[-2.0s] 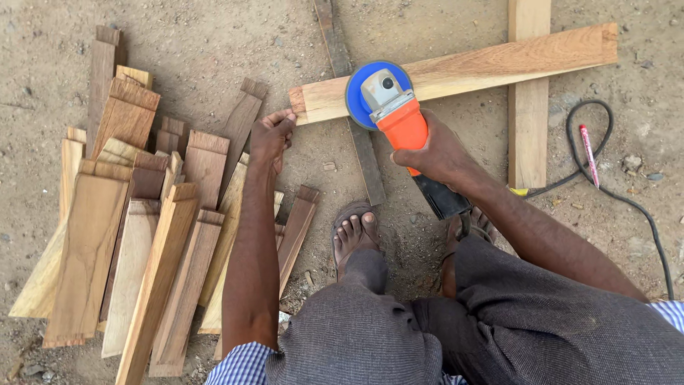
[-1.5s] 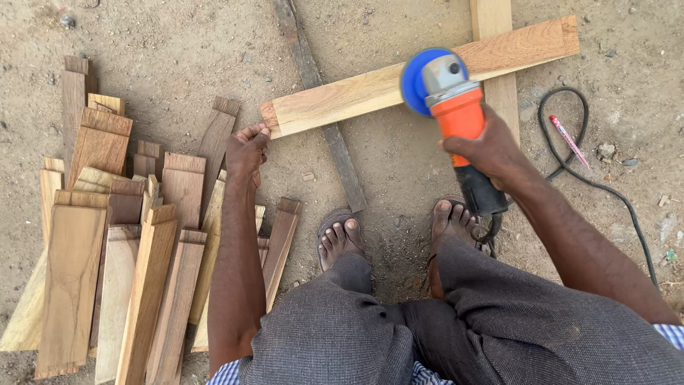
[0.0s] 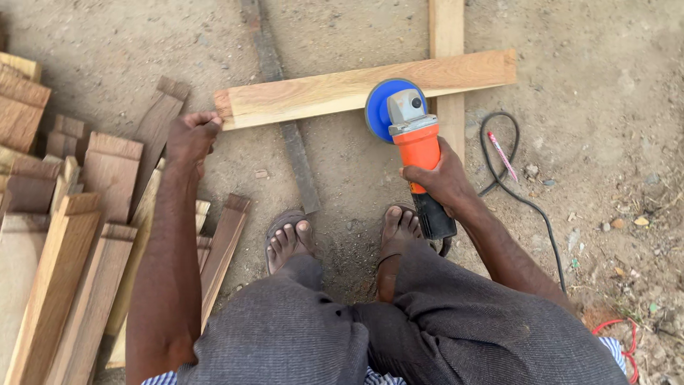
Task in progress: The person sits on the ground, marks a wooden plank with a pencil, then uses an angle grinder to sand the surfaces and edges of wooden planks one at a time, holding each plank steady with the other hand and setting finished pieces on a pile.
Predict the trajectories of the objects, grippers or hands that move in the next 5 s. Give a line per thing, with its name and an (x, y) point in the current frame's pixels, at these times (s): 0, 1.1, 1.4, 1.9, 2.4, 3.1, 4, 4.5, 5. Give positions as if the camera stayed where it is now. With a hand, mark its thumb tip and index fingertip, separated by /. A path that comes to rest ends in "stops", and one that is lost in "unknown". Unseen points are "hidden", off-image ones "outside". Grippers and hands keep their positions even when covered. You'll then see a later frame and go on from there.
orange angle grinder with blue disc: (417, 148) (393, 141) (344, 141) (414, 129) (480, 127) (406, 150) (488, 149) (399, 142) (491, 120)
wooden plank with tenon ends: (366, 88) (369, 92) (368, 95) (361, 101) (353, 103) (343, 104) stops
left hand: (221, 123)/(219, 121) (215, 126)/(213, 124) (210, 132)/(210, 130) (203, 136)/(202, 132) (196, 141)/(194, 137) stops
right hand: (402, 172)/(415, 148) (382, 167)/(398, 137) (336, 171)/(352, 133) (399, 155)/(414, 131) (462, 144)/(473, 128) (398, 175)/(420, 145) (468, 164)/(481, 148) (395, 166)/(413, 131) (471, 137)/(483, 123)

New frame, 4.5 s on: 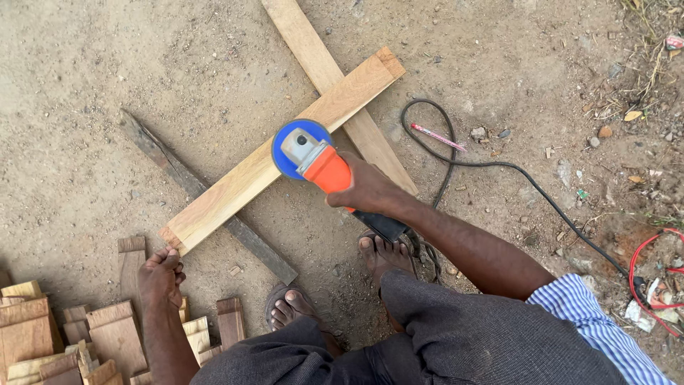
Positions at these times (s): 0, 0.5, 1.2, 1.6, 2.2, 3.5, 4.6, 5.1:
orange angle grinder with blue disc: (329, 173) (404, 104) (458, 113) (279, 196) (254, 222) (308, 204) (279, 212) (326, 178)
wooden plank with tenon ends: (284, 151) (284, 152) (298, 142) (304, 116) (302, 119) (310, 121) (298, 124) (297, 129)
left hand: (176, 253)/(176, 249) (178, 254)/(177, 250) (202, 229)/(179, 229) (210, 218)/(197, 208) (210, 217)/(203, 207) (207, 226)/(198, 217) stops
right hand: (333, 199)/(340, 154) (393, 130)/(401, 108) (442, 142)/(448, 111) (287, 230)/(281, 187) (264, 255)/(255, 213) (313, 236)/(312, 197) (284, 245)/(277, 203) (326, 210)/(327, 177)

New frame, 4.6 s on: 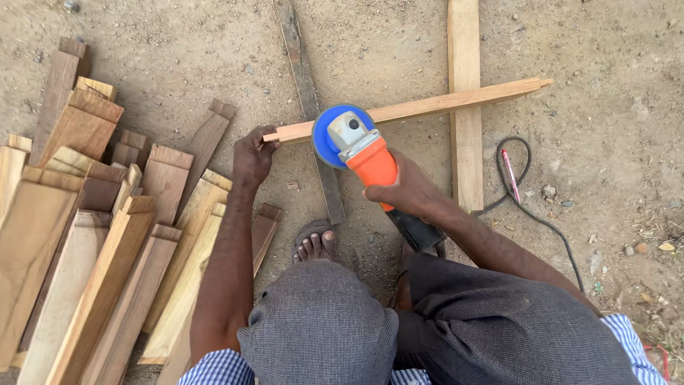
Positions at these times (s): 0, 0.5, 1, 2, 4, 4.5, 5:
orange angle grinder with blue disc: (374, 166) (430, 160) (493, 155) (506, 156) (478, 171) (353, 159) (343, 158)
wooden plank with tenon ends: (408, 109) (402, 113) (385, 120) (373, 123) (366, 132) (410, 110) (408, 109)
left hand: (281, 143)/(278, 132) (277, 143)/(274, 130) (266, 148)/(264, 135) (263, 147)/(261, 137) (266, 149)/(264, 158) (275, 142)/(279, 140) (276, 139)/(281, 138)
right hand: (367, 194)/(372, 159) (418, 186)/(426, 161) (477, 175)/(488, 154) (491, 175)/(505, 153) (466, 192)/(482, 164) (350, 185)/(355, 154) (341, 184)/(347, 152)

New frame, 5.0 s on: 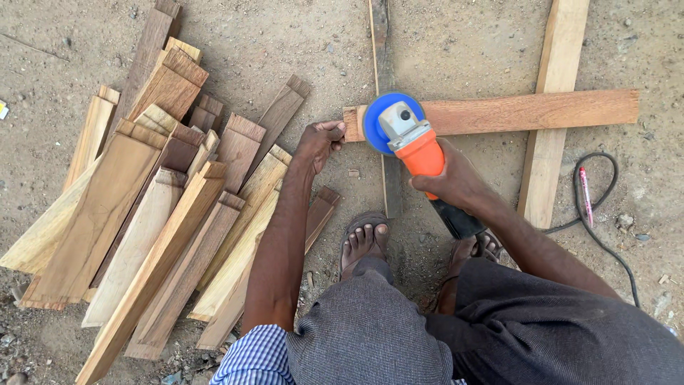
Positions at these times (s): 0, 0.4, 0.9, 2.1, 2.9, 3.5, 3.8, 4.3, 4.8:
orange angle grinder with blue disc: (420, 156) (414, 153) (464, 165) (432, 166) (491, 175) (544, 173) (425, 167) (513, 178) (415, 171)
right hand: (414, 182)/(424, 151) (408, 179)/(416, 147) (453, 189)/(463, 162) (424, 193)/(431, 166) (478, 197)/(489, 173) (525, 192)/(534, 172) (420, 192)/(427, 161) (495, 200)/(507, 178) (413, 196)/(423, 162)

